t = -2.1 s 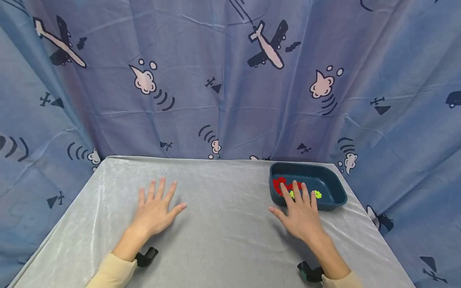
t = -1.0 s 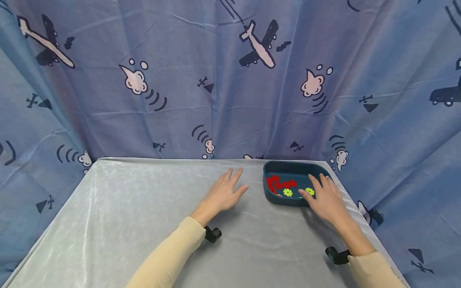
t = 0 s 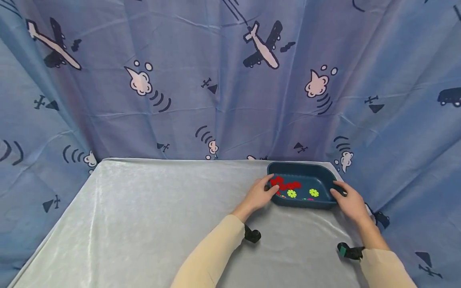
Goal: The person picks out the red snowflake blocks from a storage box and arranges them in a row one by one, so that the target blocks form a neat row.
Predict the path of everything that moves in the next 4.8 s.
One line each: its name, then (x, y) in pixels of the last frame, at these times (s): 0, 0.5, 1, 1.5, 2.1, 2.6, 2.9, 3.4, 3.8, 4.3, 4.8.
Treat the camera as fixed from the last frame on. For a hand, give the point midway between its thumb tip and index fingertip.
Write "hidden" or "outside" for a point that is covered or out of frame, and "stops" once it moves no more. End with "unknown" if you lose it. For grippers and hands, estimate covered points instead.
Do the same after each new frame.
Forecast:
dark teal storage box: (303, 185) (303, 185) (293, 184) (275, 183) (243, 186) (220, 192) (209, 197) (201, 204) stops
left hand: (283, 180) (282, 179) (269, 177) (250, 176) (220, 183) (195, 191) (183, 197) (174, 204) (174, 204) (176, 197) (176, 196)
right hand: (340, 184) (343, 185) (332, 185) (313, 186) (284, 189) (260, 194) (249, 200) (242, 205) (247, 200) (236, 192) (218, 190)

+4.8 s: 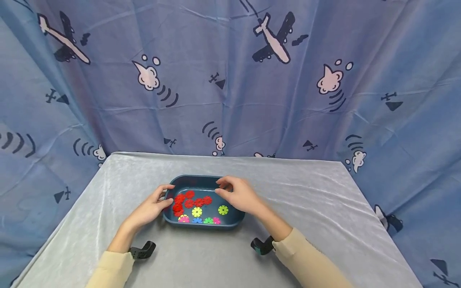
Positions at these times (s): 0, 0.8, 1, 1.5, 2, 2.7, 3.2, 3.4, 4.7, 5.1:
red snowflake block: (207, 200) (207, 200) (206, 200) (207, 200) (206, 202) (210, 197) (231, 188) (243, 184) (252, 186) (252, 186)
right hand: (224, 187) (212, 195) (213, 199) (214, 201) (214, 201) (219, 196) (241, 188) (252, 184) (261, 184) (259, 177)

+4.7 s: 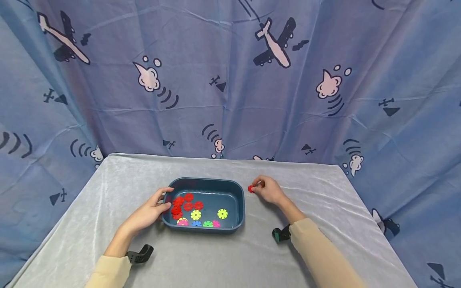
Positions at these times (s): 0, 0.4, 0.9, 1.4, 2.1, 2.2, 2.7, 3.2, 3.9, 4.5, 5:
red snowflake block: (198, 206) (198, 206) (198, 206) (198, 206) (198, 206) (198, 206) (199, 205) (200, 205) (201, 204) (218, 191) (247, 183)
right hand: (260, 187) (258, 180) (240, 181) (218, 192) (208, 201) (208, 202) (207, 204) (208, 204) (211, 200) (229, 189) (258, 181)

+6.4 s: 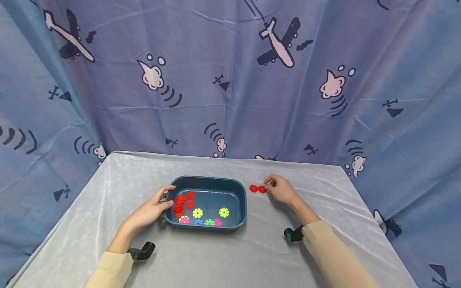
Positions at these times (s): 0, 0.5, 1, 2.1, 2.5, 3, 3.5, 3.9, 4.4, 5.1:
red snowflake block: (190, 205) (190, 205) (190, 205) (190, 205) (190, 205) (190, 204) (190, 204) (190, 205) (191, 206) (203, 196)
right hand: (273, 185) (262, 179) (243, 178) (203, 195) (198, 199) (197, 204) (198, 204) (198, 205) (200, 204) (212, 195)

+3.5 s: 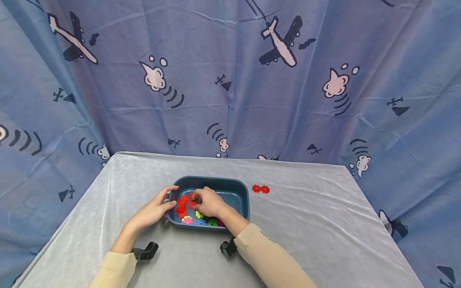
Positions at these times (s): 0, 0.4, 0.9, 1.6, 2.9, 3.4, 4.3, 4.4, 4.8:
red snowflake block: (192, 205) (192, 205) (193, 206) (206, 196) (265, 182) (275, 189) stops
right hand: (201, 204) (201, 205) (202, 204) (215, 195) (275, 181) (285, 186) (281, 184) (279, 182) (264, 178)

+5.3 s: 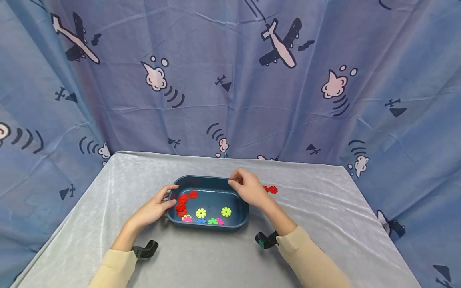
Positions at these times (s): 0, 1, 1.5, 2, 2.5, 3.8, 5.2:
red snowflake block: (194, 195) (194, 195) (193, 195) (194, 195) (194, 200) (213, 194) (278, 188)
right hand: (238, 181) (205, 189) (201, 192) (201, 194) (202, 199) (223, 192) (289, 187)

